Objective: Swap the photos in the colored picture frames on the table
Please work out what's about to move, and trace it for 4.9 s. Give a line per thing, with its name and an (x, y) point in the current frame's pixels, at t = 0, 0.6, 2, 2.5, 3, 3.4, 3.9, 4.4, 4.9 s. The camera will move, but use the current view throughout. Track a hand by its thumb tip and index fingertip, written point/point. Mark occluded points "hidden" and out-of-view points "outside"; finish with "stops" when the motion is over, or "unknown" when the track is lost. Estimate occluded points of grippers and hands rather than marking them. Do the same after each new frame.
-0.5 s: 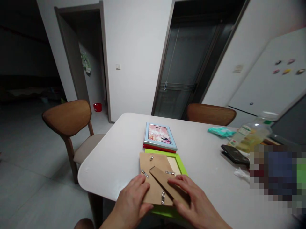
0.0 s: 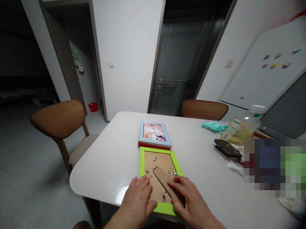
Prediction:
green picture frame: (161, 177) (160, 176) (160, 177) (159, 176) (159, 178) (159, 177) (162, 180) (186, 174) (213, 175)
brown backing board with stand: (160, 176) (159, 176) (160, 177) (159, 174) (157, 178) (158, 177) (161, 178) (179, 169) hidden
left hand: (156, 204)/(155, 191) (154, 216)/(153, 198) (152, 215)/(151, 198) (151, 217)/(151, 196) (152, 218)/(152, 198) (152, 215)/(151, 195) (159, 220)/(156, 196) (181, 215)/(166, 182) (201, 201)/(194, 171)
right hand: (176, 198)/(167, 183) (167, 209)/(158, 197) (175, 174)/(172, 178) (147, 173)/(145, 175) (155, 160)/(152, 160) (154, 152)/(155, 154) (173, 160)/(173, 155) (173, 170)/(164, 168) (226, 169)/(223, 162)

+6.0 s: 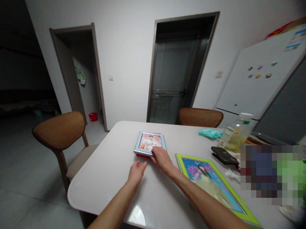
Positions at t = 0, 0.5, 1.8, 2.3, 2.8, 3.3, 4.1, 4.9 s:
light blue picture frame: (151, 143) (160, 162) (149, 190) (146, 189) (146, 188) (146, 189) (146, 189) (150, 190)
brown backing board with stand: hidden (156, 161) (149, 189) (146, 186) (146, 186) (146, 188) (147, 187) (106, 181)
pink portrait photo with cream back: (151, 142) hidden hidden hidden hidden hidden hidden (149, 187)
left hand: (145, 159)/(145, 159) (153, 190)/(154, 170) outside/(141, 214) outside/(140, 214) (139, 228)/(139, 213) (140, 228)/(139, 213) (141, 227)/(139, 210) (96, 180)/(94, 173)
right hand: (153, 157)/(152, 154) (171, 159)/(163, 150) (160, 181)/(156, 179) (150, 210)/(142, 207) (142, 195)/(138, 192) (134, 178)/(133, 180) (150, 195)/(147, 182) (165, 184)/(164, 170)

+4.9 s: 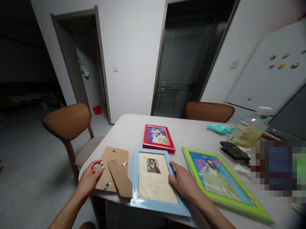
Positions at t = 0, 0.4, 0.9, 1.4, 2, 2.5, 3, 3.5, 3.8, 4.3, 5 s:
light blue picture frame: (157, 179) (165, 183) (165, 182) (165, 184) (162, 185) (162, 185) (162, 185) (162, 185) (162, 185) (162, 185) (158, 184)
brown backing board with stand: (114, 170) (112, 169) (112, 169) (112, 169) (112, 169) (112, 169) (112, 169) (112, 169) (112, 169) (108, 172) (158, 179)
pink portrait photo with cream back: (156, 177) (160, 177) (141, 167) (136, 175) (136, 156) (162, 174) (164, 179) (161, 179) (157, 181) (160, 183) hidden
left hand: (104, 168)/(103, 162) (147, 187)/(145, 167) (131, 170)/(131, 159) (123, 185)/(123, 174) (129, 177)/(133, 162) (146, 179)/(141, 162) (158, 195)/(155, 175) (163, 210)/(158, 183) (155, 213)/(152, 184) (96, 196)/(101, 176) (154, 208)/(154, 198)
right hand: (172, 175)/(171, 162) (175, 168)/(175, 154) (177, 170)/(179, 157) (178, 174)/(177, 164) (148, 163)/(148, 152) (173, 164)/(174, 152) (175, 166)/(172, 157) (169, 167)/(167, 163) (164, 169)/(162, 166) (112, 190)/(112, 172) (173, 199)/(165, 185)

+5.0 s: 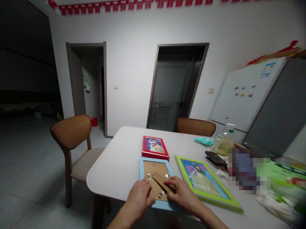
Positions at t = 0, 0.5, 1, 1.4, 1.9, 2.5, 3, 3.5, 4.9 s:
light blue picture frame: (158, 181) (154, 179) (153, 179) (156, 181) (153, 182) (154, 183) (154, 186) (158, 165) (204, 178)
brown backing board with stand: (157, 179) (154, 178) (152, 178) (154, 180) (153, 180) (152, 182) (152, 185) (157, 164) hidden
left hand: (155, 200)/(155, 192) (152, 210)/(153, 195) (151, 208)/(152, 188) (152, 209)/(152, 191) (151, 212)/(151, 195) (151, 214)/(151, 196) (154, 222)/(150, 194) (158, 189)/(161, 183) (152, 161)/(150, 159)
right hand: (170, 194)/(163, 184) (161, 200)/(155, 195) (165, 182)/(160, 174) (166, 179)/(165, 183) (147, 179)/(143, 179) (150, 168)/(148, 168) (150, 162)/(151, 162) (168, 168)/(163, 170) (159, 158)/(158, 151)

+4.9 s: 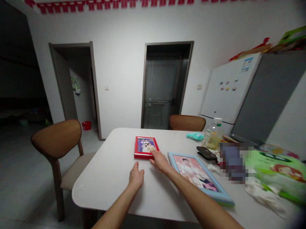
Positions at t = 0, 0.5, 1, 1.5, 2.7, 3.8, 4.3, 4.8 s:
red picture frame: (146, 147) (143, 154) (147, 165) (137, 187) (136, 187) (136, 190) (137, 189) (139, 194)
brown backing board with stand: hidden hidden (143, 163) (137, 185) (136, 185) (137, 188) (137, 187) (138, 181)
purple portrait photo with cream back: (146, 146) (143, 153) hidden hidden hidden hidden hidden hidden
left hand: (143, 165)/(141, 161) (133, 160)/(132, 159) (147, 184)/(148, 167) (158, 215)/(163, 202) (136, 222)/(134, 202) (136, 225)/(134, 196) (137, 224)/(135, 197) (130, 191)/(126, 178)
right hand: (151, 160)/(150, 153) (144, 167)/(142, 163) (156, 156)/(152, 150) (154, 184)/(151, 171) (141, 205)/(136, 206) (135, 169)/(135, 170) (138, 179)/(139, 173) (143, 183)/(141, 176)

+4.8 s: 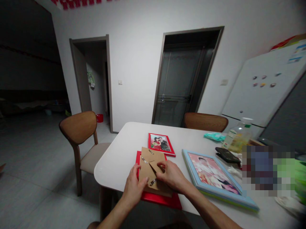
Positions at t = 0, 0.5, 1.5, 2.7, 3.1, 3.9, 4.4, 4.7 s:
red picture frame: (157, 181) (154, 177) (160, 175) (163, 178) stops
brown backing board with stand: (154, 170) (125, 167) (120, 170) stops
purple portrait photo with cream back: hidden (154, 175) (142, 165) (137, 170) (143, 162) (161, 173) (161, 174) (160, 175)
left hand: (147, 178)/(143, 167) (116, 166)/(117, 163) (142, 171)/(144, 157) (136, 192)/(143, 174) (140, 167)/(141, 160) (152, 197)/(155, 184) stops
right hand: (159, 173)/(156, 167) (168, 175)/(169, 164) (170, 168)/(171, 159) unknown

